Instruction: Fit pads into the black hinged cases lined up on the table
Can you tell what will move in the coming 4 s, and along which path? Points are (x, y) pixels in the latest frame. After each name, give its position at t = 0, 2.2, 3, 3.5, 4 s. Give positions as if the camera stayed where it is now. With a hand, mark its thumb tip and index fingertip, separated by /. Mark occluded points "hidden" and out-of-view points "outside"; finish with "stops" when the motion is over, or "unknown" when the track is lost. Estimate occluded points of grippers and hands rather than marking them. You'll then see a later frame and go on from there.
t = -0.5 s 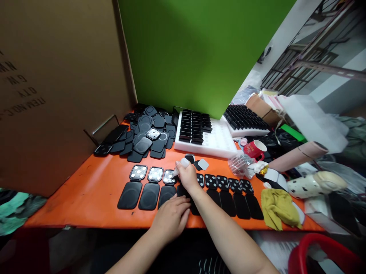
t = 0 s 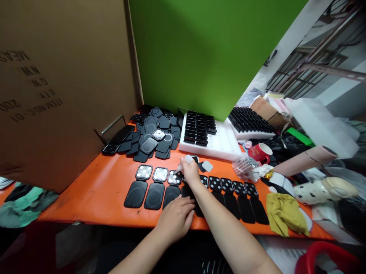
small white glue bottle: (186, 161) (159, 154) (224, 159) stops
left hand: (193, 211)/(199, 207) (163, 199)/(167, 199) (166, 204)/(167, 198) stops
right hand: (182, 157)/(181, 164) (154, 149)/(151, 156) (228, 155)/(224, 155) (204, 169)/(210, 164) (210, 163)/(211, 163)

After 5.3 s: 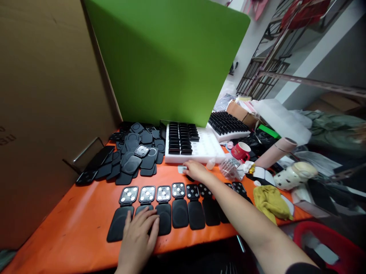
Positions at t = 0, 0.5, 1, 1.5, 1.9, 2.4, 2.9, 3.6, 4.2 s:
black square pad: (182, 169) (183, 172) (186, 210) (211, 214) (232, 202) (256, 192) (245, 187) (243, 185) (242, 185)
left hand: (158, 223)/(159, 218) (157, 224)/(159, 219) (182, 216)/(179, 202) (205, 218)/(201, 204) (200, 187)/(197, 174) (203, 186)/(198, 172) (265, 235)/(257, 208) unknown
right hand: (186, 171)/(185, 166) (182, 173)/(185, 169) (195, 216)/(190, 212) (214, 214)/(216, 217) (235, 200)/(236, 206) (260, 192)/(259, 197) (247, 184)/(249, 189) (243, 184)/(247, 187) (242, 184)/(246, 187)

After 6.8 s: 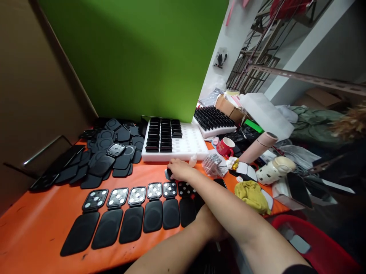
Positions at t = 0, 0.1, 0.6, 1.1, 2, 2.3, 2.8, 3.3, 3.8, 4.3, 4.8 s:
black square pad: (170, 173) (170, 174) (210, 185) stops
black square pad: hidden hidden hidden hidden hidden hidden hidden hidden (174, 173) (174, 174) (197, 188)
left hand: (239, 223)/(244, 203) (238, 225)/(242, 203) (239, 233)/(231, 203) unknown
right hand: (171, 177)/(168, 171) (171, 174)/(171, 170) (214, 180)/(218, 185) (213, 182)/(216, 186) (212, 182)/(215, 185) (211, 181)/(215, 185) (217, 182)/(216, 182) (213, 196)/(208, 189) (175, 175)/(176, 173) (174, 172)/(179, 172) (199, 183)/(203, 187)

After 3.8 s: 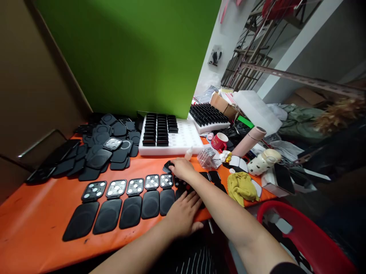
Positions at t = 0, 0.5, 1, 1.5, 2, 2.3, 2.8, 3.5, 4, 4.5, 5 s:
black square pad: (170, 165) (170, 165) (192, 178) (192, 178) (192, 177) (191, 178) hidden hidden hidden hidden hidden
black square pad: hidden hidden hidden hidden hidden hidden (171, 164) (180, 175) (179, 180) stops
right hand: (171, 167)/(172, 165) (170, 164)/(175, 164) (194, 174)/(198, 178) (194, 174)/(199, 178) (193, 174)/(198, 178) (190, 174)/(197, 175) (171, 167)/(173, 162) (182, 170)/(186, 175) (182, 176)/(186, 181) stops

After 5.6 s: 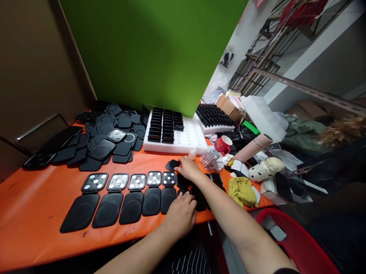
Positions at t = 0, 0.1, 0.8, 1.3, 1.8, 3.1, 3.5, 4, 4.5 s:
black square pad: (175, 164) (175, 164) (173, 169) (168, 178) stops
black square pad: hidden hidden hidden (171, 166) (171, 166) (170, 165) (169, 167) (164, 174) (162, 174)
left hand: (195, 210)/(198, 205) (193, 209)/(196, 203) (175, 206)/(179, 201) stops
right hand: (177, 168)/(180, 164) (174, 169)/(179, 163) (176, 167)/(178, 170) (172, 177)/(177, 180) (172, 177)/(176, 180) (170, 167)/(175, 162) (171, 164)/(171, 163) (170, 166)/(169, 167) (162, 178)/(164, 174)

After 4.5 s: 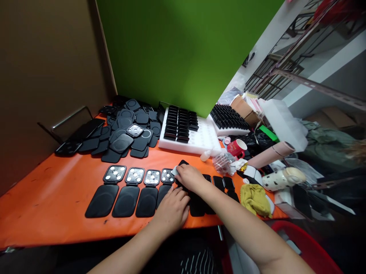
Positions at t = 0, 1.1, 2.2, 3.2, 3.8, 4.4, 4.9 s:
black square pad: (176, 172) (167, 176) (166, 176) (167, 176) hidden hidden hidden
black square pad: (184, 163) (184, 163) (184, 163) (183, 165) (157, 175) (151, 178) (152, 178)
left hand: (188, 206)/(192, 202) (189, 206)/(192, 200) (188, 206)/(193, 199) (182, 208)/(188, 204) (153, 204)/(158, 198) stops
right hand: (176, 176)/(177, 172) (165, 169)/(167, 172) (165, 172)/(166, 170) (180, 169)/(186, 162) (159, 167)/(160, 170) (150, 170)/(151, 173) (152, 171)/(151, 172)

